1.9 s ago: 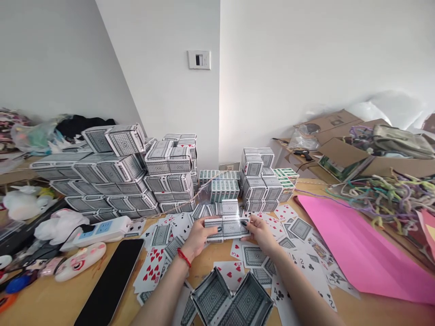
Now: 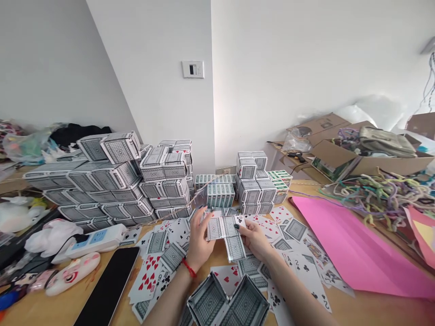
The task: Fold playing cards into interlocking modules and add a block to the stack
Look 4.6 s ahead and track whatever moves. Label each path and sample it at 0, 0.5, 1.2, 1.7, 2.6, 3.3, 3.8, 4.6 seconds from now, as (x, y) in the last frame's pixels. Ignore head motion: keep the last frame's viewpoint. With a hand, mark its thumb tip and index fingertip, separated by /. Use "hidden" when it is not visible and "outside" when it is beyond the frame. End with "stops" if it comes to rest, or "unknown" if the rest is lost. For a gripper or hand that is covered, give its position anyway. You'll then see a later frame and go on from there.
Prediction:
folded interlocking card module: (228, 234) (221, 229) (201, 229) (199, 235) (203, 232) (209, 229) (214, 228) (221, 234)
clubs playing card: (239, 223) (237, 222) (241, 217) (228, 227) (226, 226) (230, 225) (235, 224) (237, 226)
left hand: (214, 231)/(212, 216) (219, 228)/(216, 223) (200, 223)/(200, 222) (200, 223)/(199, 224) (203, 224)/(202, 223) (206, 224)/(201, 218) (212, 225)/(207, 215) (217, 229)/(215, 227)
right hand: (239, 227)/(235, 226) (236, 225)/(237, 228) (247, 219)/(246, 223) (233, 235)/(228, 244) (230, 237)/(225, 247) (235, 228)/(239, 234) (231, 224)/(236, 237) (235, 226)/(240, 236)

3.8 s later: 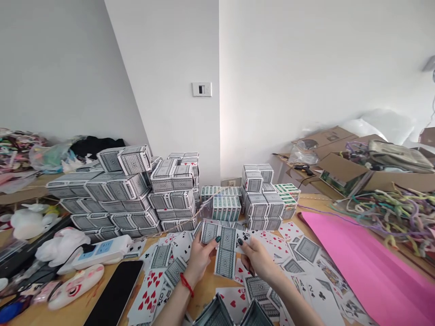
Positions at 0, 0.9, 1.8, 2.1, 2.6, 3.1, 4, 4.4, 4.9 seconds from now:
folded interlocking card module: (221, 244) (228, 250) (229, 250) (230, 250) (231, 249) (237, 252) (238, 254) (238, 255) (234, 252)
left hand: (218, 240)/(214, 228) (223, 244)/(221, 243) (228, 245)/(225, 241) (226, 246)/(224, 243) (226, 244)/(226, 240) (230, 255)/(224, 234) (230, 262)/(226, 237) (230, 261)/(226, 236) (230, 254)/(228, 235)

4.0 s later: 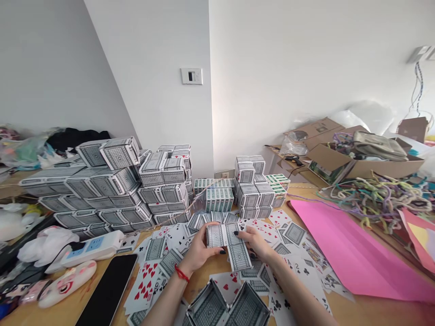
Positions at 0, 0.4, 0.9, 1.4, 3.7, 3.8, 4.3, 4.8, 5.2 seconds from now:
folded interlocking card module: (230, 243) (230, 243) (226, 241) (220, 240) (222, 239) (222, 238) (222, 240) (225, 239) (228, 241)
clubs playing card: (241, 229) (241, 229) (238, 229) (233, 230) (235, 228) (235, 228) (231, 231) hidden hidden
left hand: (223, 250)/(219, 227) (223, 249)/(219, 227) (223, 243)/(221, 225) (217, 235)/(220, 233) (215, 231)/(216, 234) (217, 232)/(218, 235) (219, 235)/(220, 238) (218, 234)/(218, 232) (221, 234)/(221, 229)
right hand: (237, 233)/(239, 237) (236, 233)/(238, 237) (234, 231)/(236, 237) (231, 232)/(234, 238) (234, 233)/(233, 235) (233, 233)/(235, 237) (229, 236)/(232, 223) (233, 232)/(224, 235) (237, 227)/(224, 228)

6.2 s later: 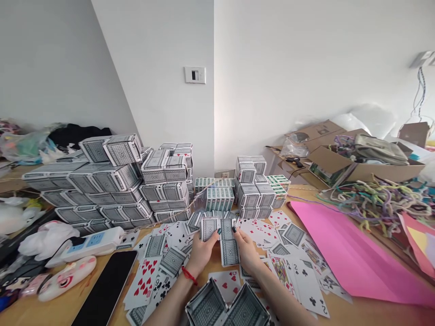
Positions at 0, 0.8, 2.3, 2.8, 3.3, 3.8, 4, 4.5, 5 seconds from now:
folded interlocking card module: (224, 237) (225, 231) (211, 239) (207, 234) (201, 234) (203, 234) (204, 234) (206, 236) (208, 236)
ace of diamonds playing card: hidden hidden (251, 234) (241, 228) (227, 229) stops
left hand: (218, 233)/(219, 231) (220, 235)/(221, 229) (209, 228)/(211, 219) (202, 223)/(208, 218) (199, 224)/(204, 221) unknown
right hand: (234, 230)/(228, 235) (239, 224)/(232, 227) (259, 247)/(261, 233) (245, 228)/(251, 237) (233, 226)/(234, 240) (226, 232)/(228, 243) (227, 233)/(230, 244) (231, 233)/(237, 242) (230, 231)/(235, 240)

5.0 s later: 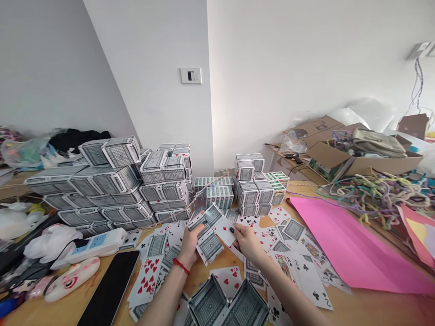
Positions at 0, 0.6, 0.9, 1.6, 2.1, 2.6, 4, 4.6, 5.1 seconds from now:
folded interlocking card module: (208, 235) (210, 235) (213, 238) (230, 242) (230, 246) (230, 246) (230, 249) (225, 247) (229, 248)
ace of diamonds playing card: (225, 229) (225, 230) (227, 231) (235, 226) (234, 229) (234, 230) stops
left hand: (206, 224)/(202, 212) (209, 226)/(207, 213) (212, 228)/(209, 216) (216, 228)/(218, 223) (218, 231)/(222, 226) (219, 235)/(223, 227) (220, 234)/(223, 233) (220, 232)/(222, 236) (218, 231)/(221, 232)
right hand: (230, 228)/(235, 237) (229, 228)/(234, 238) (230, 227)/(234, 238) (241, 220)/(248, 231) (239, 226)/(244, 234) (239, 228)/(245, 235) (236, 233)/(246, 240) (236, 244)/(232, 228) (232, 231)/(227, 235)

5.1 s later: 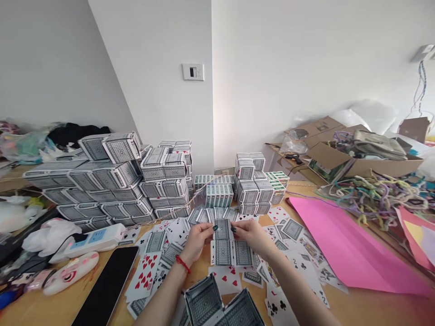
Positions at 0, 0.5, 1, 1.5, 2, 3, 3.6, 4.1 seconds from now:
folded interlocking card module: (228, 245) (232, 256) (231, 257) (232, 256) (234, 255) (225, 221) (225, 227) (227, 227)
left hand: (218, 228)/(220, 229) (222, 235)/(221, 242) (221, 234)/(220, 239) (222, 235)/(220, 242) (224, 235)/(220, 242) (209, 223)/(203, 220) (215, 227)/(215, 218) (219, 233)/(219, 217)
right hand: (232, 229)/(226, 233) (231, 233)/(238, 237) (234, 247)/(236, 245) (232, 243)/(234, 240) (232, 229)/(239, 238) (236, 224)/(236, 219) (236, 233)/(231, 220) (237, 231)/(235, 219)

